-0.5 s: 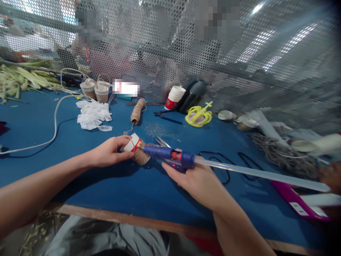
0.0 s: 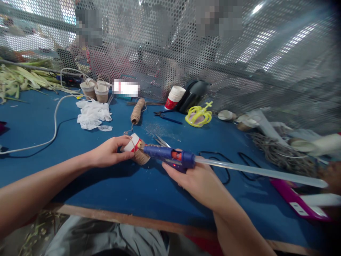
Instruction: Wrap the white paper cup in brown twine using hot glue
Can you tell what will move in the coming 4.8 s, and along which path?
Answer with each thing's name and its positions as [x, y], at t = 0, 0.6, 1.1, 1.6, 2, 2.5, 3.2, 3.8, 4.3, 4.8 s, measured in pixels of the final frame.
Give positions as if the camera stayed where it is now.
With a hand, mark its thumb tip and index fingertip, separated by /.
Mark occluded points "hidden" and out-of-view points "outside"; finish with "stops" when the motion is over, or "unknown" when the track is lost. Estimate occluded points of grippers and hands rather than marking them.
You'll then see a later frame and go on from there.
blue hot glue gun: [173, 156] [174, 151] [175, 151] [175, 152] [175, 153] [174, 153] [170, 157] [173, 151] [171, 147] [175, 125]
right hand: [166, 162]/[161, 164] [170, 156]/[164, 161] [169, 156]/[167, 163] [168, 157]/[171, 167] [168, 158]/[168, 166] [168, 159]/[165, 163] [165, 163]/[162, 167] [167, 157]/[163, 160] [164, 155]/[169, 164] [170, 128]/[171, 135]

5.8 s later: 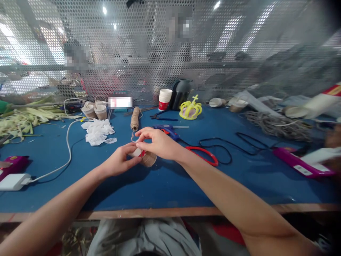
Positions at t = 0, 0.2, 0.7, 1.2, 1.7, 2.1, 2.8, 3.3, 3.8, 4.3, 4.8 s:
twine-wrapped paper cup: [145, 156] [145, 154] [148, 156] [149, 157] [150, 157] [151, 152] [149, 155] [147, 155] [144, 154] [145, 154] [142, 154]
brown twine strand: [133, 137] [144, 133] [149, 135] [148, 135] [147, 135] [150, 131] [145, 134] [144, 135] stops
left hand: [142, 158]/[142, 158] [142, 156]/[143, 155] [143, 158]/[146, 158] [143, 161]/[148, 156] [143, 163]/[147, 161] [144, 163]/[147, 152] [146, 165]/[146, 154] [146, 165]/[145, 154] [142, 159]/[140, 158] [145, 159]/[141, 156] [145, 159]/[143, 159]
right hand: [138, 144]/[139, 146] [145, 140]/[147, 141] [150, 140]/[152, 142] [149, 141]/[152, 144] [150, 141]/[153, 147] [155, 137]/[156, 143] [153, 142]/[153, 147] [151, 142]/[152, 147] [147, 140]/[149, 146] [149, 140]/[151, 145] [148, 141]/[148, 147]

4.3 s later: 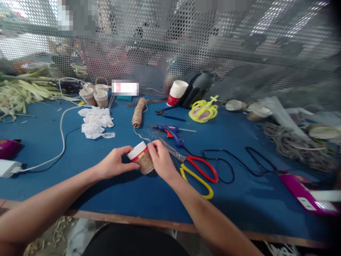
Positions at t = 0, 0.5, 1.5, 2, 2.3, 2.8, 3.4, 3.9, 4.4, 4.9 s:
twine-wrapped paper cup: [142, 158] [138, 157] [142, 158] [141, 158] [140, 156] [142, 140] [141, 142] stops
blue hot glue gun: [172, 132] [172, 132] [172, 132] [172, 132] [172, 132] [172, 132] [171, 130] [176, 127] [170, 144] [167, 147]
brown twine strand: [142, 138] [142, 138] [142, 138] [142, 137] [142, 136] [143, 127] [132, 127] stops
left hand: [140, 165]/[137, 159] [141, 165]/[139, 162] [143, 162]/[140, 157] [142, 161]/[143, 161] [145, 167]/[143, 160] [148, 147]/[147, 146] [143, 146]/[142, 146] [141, 147]/[140, 148] [140, 147]/[140, 150] [141, 147]/[143, 142]
right hand: [149, 143]/[150, 149] [148, 144]/[147, 150] [148, 143]/[149, 149] [148, 144]/[149, 150] [148, 143]/[149, 149] [148, 131]/[148, 135] [174, 135]/[178, 135] [170, 134]/[171, 136] [162, 149]/[164, 149] [162, 150]/[164, 153]

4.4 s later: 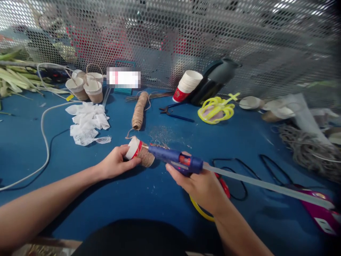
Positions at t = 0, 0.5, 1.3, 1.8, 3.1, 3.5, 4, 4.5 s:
blue hot glue gun: [178, 160] [175, 164] [176, 163] [176, 164] [181, 159] [180, 162] [175, 168] [179, 155]
left hand: [140, 160]/[139, 160] [141, 160]/[143, 151] [140, 160]/[142, 149] [140, 161]/[143, 146] [141, 163]/[144, 148] [141, 163]/[144, 147] [140, 162]/[143, 145] [141, 163]/[144, 148]
right hand: [168, 166]/[169, 165] [168, 168]/[170, 172] [169, 169]/[173, 171] [170, 169]/[172, 170] [174, 164]/[176, 172] [171, 169]/[172, 171] [169, 172]/[174, 176] [173, 163]/[174, 171]

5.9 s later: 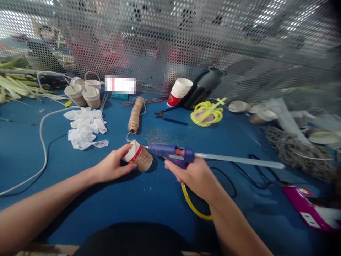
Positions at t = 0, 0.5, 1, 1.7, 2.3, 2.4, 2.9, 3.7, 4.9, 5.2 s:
twine-wrapped paper cup: [139, 156] [139, 157] [139, 157] [138, 157] [141, 164] [141, 164] [142, 165] [142, 164] [137, 148] [138, 147]
blue hot glue gun: [174, 154] [179, 130] [178, 132] [175, 135] stops
brown twine strand: [128, 137] [128, 137] [128, 137] [150, 138] [149, 134] [149, 133] [147, 135] [145, 135] [140, 127] [140, 127]
left hand: [137, 164]/[140, 149] [137, 165]/[140, 151] [138, 165]/[141, 153] [138, 166]/[140, 160] [139, 172]/[142, 167] [139, 172]/[142, 167] [139, 175]/[143, 168] [138, 173]/[142, 166] [133, 153]/[136, 149] [120, 134]/[119, 138]
right hand: [166, 161]/[169, 168] [175, 133]/[177, 141] [155, 131]/[156, 142] [149, 138]/[151, 142] [148, 138]/[152, 144] [148, 138]/[152, 145] [144, 142]/[149, 149] [142, 142]/[146, 152] [138, 157]/[140, 139] [139, 155]/[141, 138]

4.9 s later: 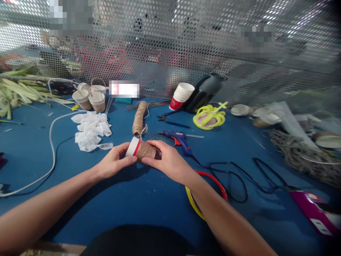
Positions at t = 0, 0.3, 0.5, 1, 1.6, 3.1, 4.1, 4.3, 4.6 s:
twine-wrapped paper cup: [141, 150] [142, 150] [143, 150] [142, 150] [142, 150] [142, 150] [144, 166] stops
brown twine strand: [144, 131] [144, 131] [144, 131] [144, 131] [144, 131] [144, 131] [143, 141] stops
left hand: [138, 155]/[140, 151] [126, 137]/[124, 141] [127, 139]/[124, 142] [128, 141]/[122, 142] [130, 143]/[124, 143] [126, 137]/[123, 143] [143, 170]/[145, 168] [143, 166]/[144, 170] [142, 163]/[143, 166]
right hand: [142, 159]/[144, 142] [143, 158]/[145, 141] [143, 159]/[145, 141] [144, 160]/[146, 141] [144, 160]/[145, 141] [144, 160]/[145, 142] [143, 151]/[146, 154] [144, 151]/[145, 154] [148, 147]/[147, 147]

